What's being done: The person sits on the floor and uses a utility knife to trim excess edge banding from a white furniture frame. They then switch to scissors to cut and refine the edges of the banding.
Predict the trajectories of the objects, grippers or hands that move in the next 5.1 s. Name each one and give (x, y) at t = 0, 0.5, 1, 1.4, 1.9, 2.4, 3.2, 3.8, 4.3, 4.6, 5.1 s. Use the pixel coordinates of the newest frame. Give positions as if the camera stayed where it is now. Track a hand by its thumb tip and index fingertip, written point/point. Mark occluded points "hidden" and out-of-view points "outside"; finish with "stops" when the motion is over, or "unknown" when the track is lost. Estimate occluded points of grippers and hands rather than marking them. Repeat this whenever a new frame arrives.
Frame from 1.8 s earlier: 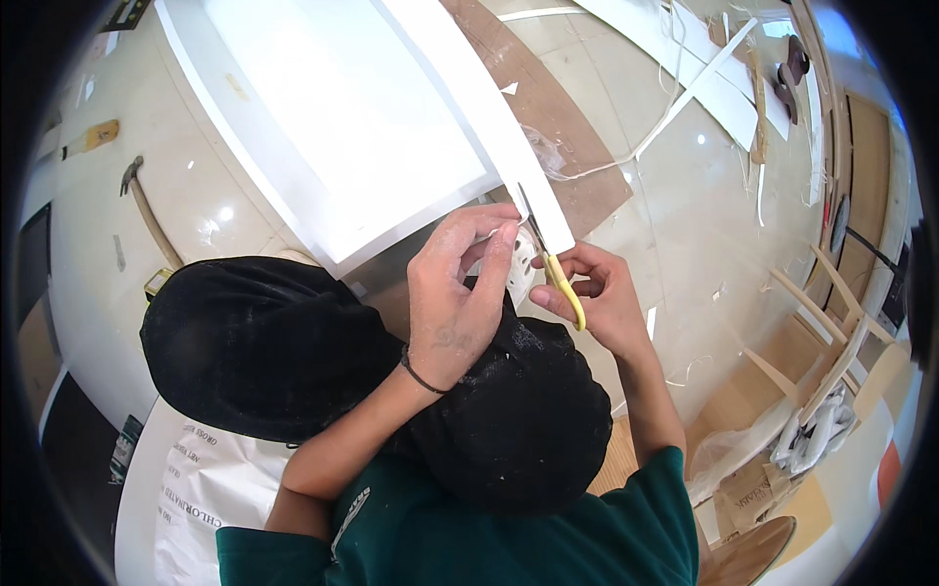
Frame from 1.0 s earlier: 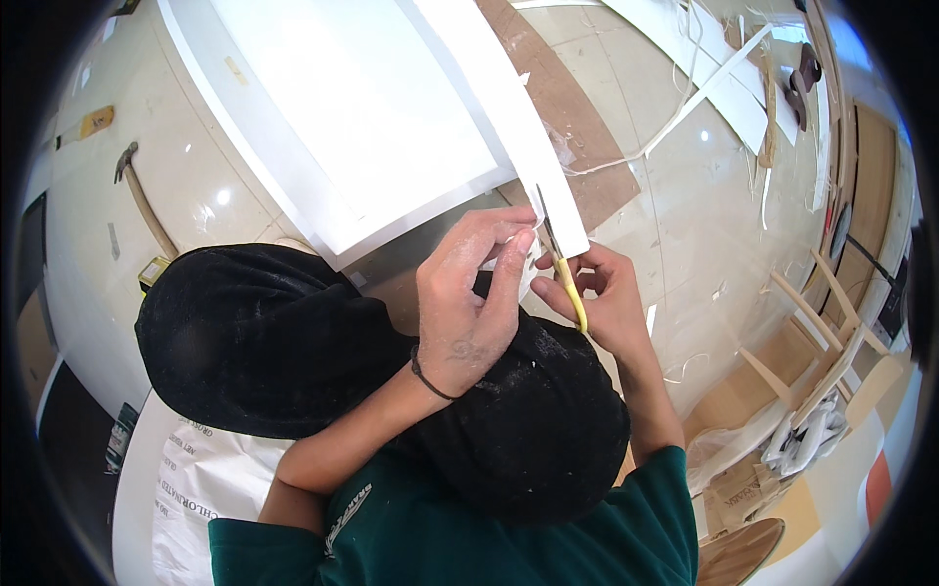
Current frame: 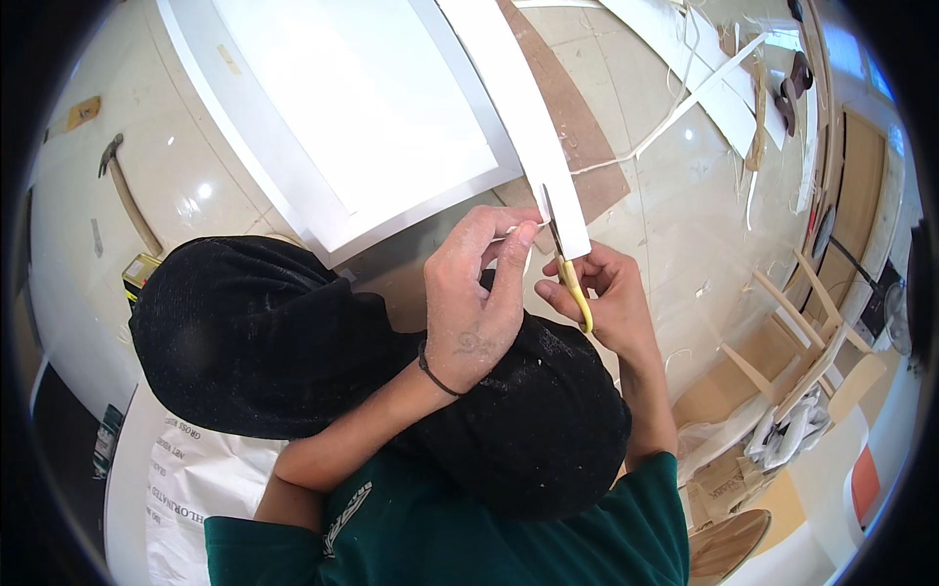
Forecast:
yellow-handled scissors: (565, 262) (564, 267) (570, 261) (573, 260) (576, 255) (574, 254) (578, 252) (595, 252) stops
left hand: (526, 226)/(532, 221) (529, 224)/(529, 220) (530, 224)/(536, 222) (528, 218)/(532, 231) (530, 220)/(532, 235) (529, 220)/(534, 233) (532, 215)/(537, 233) (545, 223)/(554, 236) (544, 227)/(555, 238) (537, 219)/(545, 229) (535, 219)/(547, 235)
right hand: (535, 292)/(546, 270) (533, 300)/(563, 275) (540, 289)/(603, 273) (541, 292)/(605, 269) (543, 283)/(610, 253) (541, 285)/(602, 257) (544, 279)/(608, 252) (562, 281)/(622, 246) (566, 280)/(619, 253) (560, 283)/(626, 250) (558, 272)/(626, 252)

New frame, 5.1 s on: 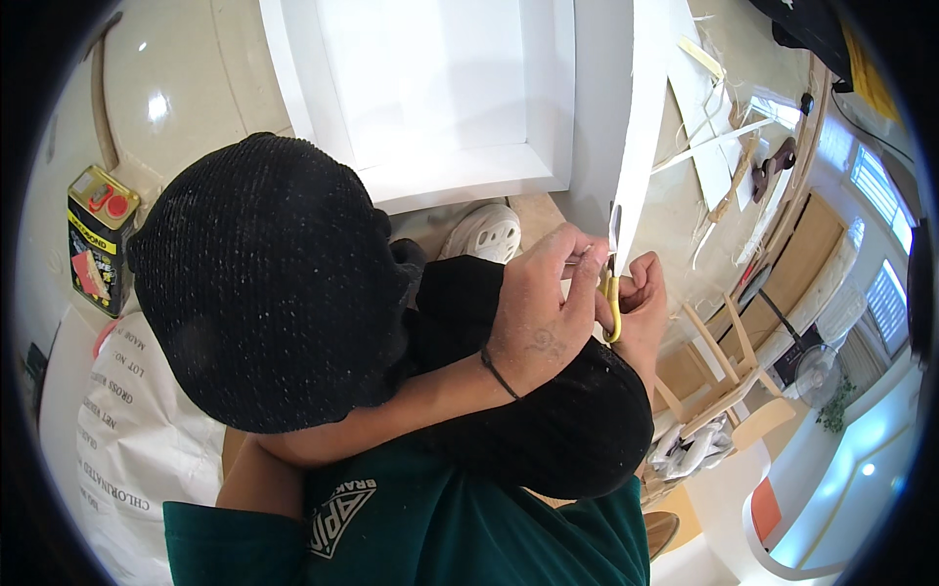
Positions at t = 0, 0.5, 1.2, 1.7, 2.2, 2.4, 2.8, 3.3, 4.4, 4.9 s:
yellow-handled scissors: (612, 275) (614, 269) (599, 271) (596, 262) (598, 261) (601, 257) (598, 257) (600, 274) (668, 294) (601, 267)
thin white edge banding strip: (597, 249) (598, 248) (601, 252) (600, 251) (605, 249) (603, 249) (609, 247) (607, 230) (590, 206) (598, 206)
left hand: (606, 247)/(602, 259) (604, 251)/(596, 263) (594, 247)/(588, 253) (597, 250)/(588, 246) (600, 248)/(596, 240) (595, 253)/(591, 245) (599, 252)/(595, 246) (607, 211)/(591, 220) (584, 170)/(575, 181) (601, 179)/(583, 179)
right hand: (578, 286)/(634, 281) (582, 286)/(639, 277) (565, 284)/(620, 292) (564, 288)/(609, 283) (566, 290)/(617, 263) (567, 287)/(617, 261) (569, 277)/(612, 264) (576, 306)/(605, 270) (639, 312)/(657, 280) (575, 295)/(604, 282)

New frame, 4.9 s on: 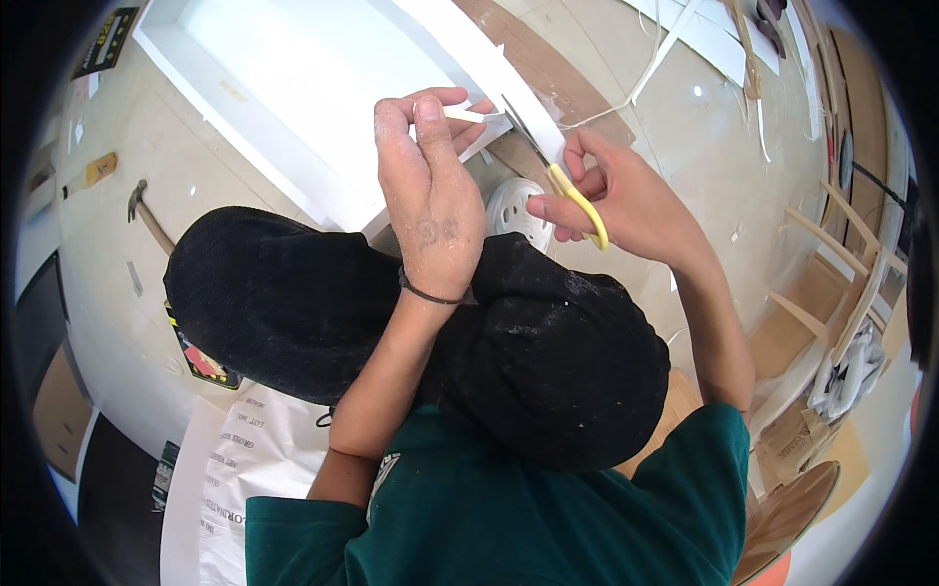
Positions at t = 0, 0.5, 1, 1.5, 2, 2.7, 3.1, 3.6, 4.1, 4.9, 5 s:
yellow-handled scissors: (552, 171) (538, 149) (540, 145) (545, 149) (540, 142) (535, 135) (535, 134) (532, 127) (520, 116) (566, 177) (623, 207)
thin white edge banding strip: (468, 116) (472, 128) (481, 133) (476, 130) (477, 132) (469, 126) (457, 122) (453, 121) (437, 113) (448, 128) (464, 138)
left hand: (426, 95)/(448, 105) (431, 115)/(461, 118) (449, 131)/(474, 124) (440, 129)/(471, 127) (438, 130)/(473, 126) (432, 124)/(463, 123) (415, 119)/(440, 120) (407, 122)/(434, 119) (384, 115)/(410, 122) (396, 111)/(421, 122) (415, 104)/(439, 107)
right hand: (529, 210)/(578, 187) (509, 192)/(575, 160) (508, 184)/(567, 155) (517, 185)/(574, 161) (509, 180)/(579, 156) (510, 172)/(573, 136) (506, 173)/(570, 137) (508, 160)/(567, 138) (492, 158)/(560, 132) (552, 232)/(595, 178) (605, 263)/(633, 204)

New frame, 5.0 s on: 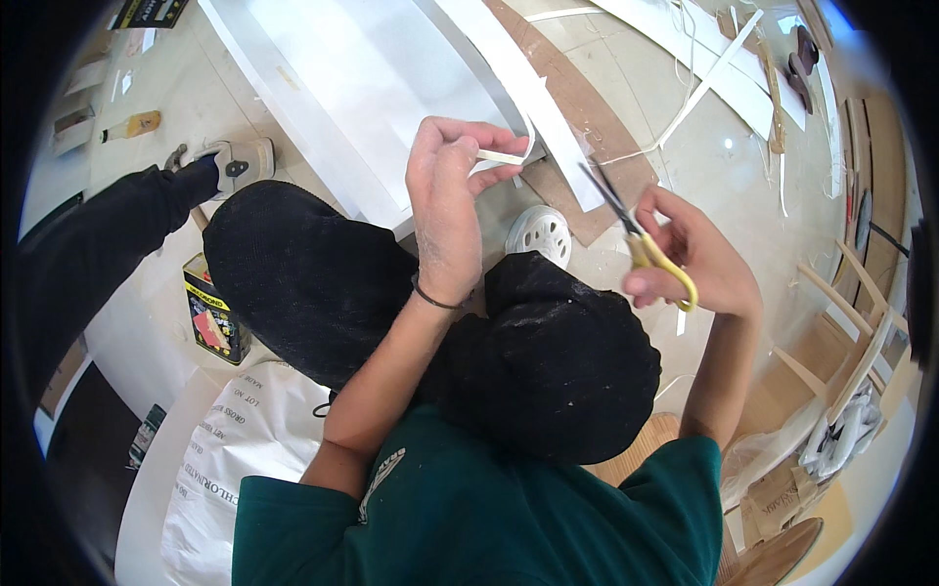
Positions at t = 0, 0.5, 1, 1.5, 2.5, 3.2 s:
yellow-handled scissors: (638, 237) (613, 157) (584, 175) (566, 157) (559, 144) (552, 139)
thin white edge banding strip: (506, 157) (526, 147) (529, 123) (524, 131) (517, 116) (516, 113)
left hand: (468, 119)/(488, 126) (530, 100)/(504, 97) (540, 121)/(514, 101) (524, 148)/(501, 133) (505, 151)/(497, 152) (509, 153)/(504, 152)
right hand: (616, 285)/(648, 236) (577, 176)/(614, 164) (558, 206)/(591, 187) (536, 184)/(588, 176) (531, 167)/(578, 168) (521, 164)/(578, 166)

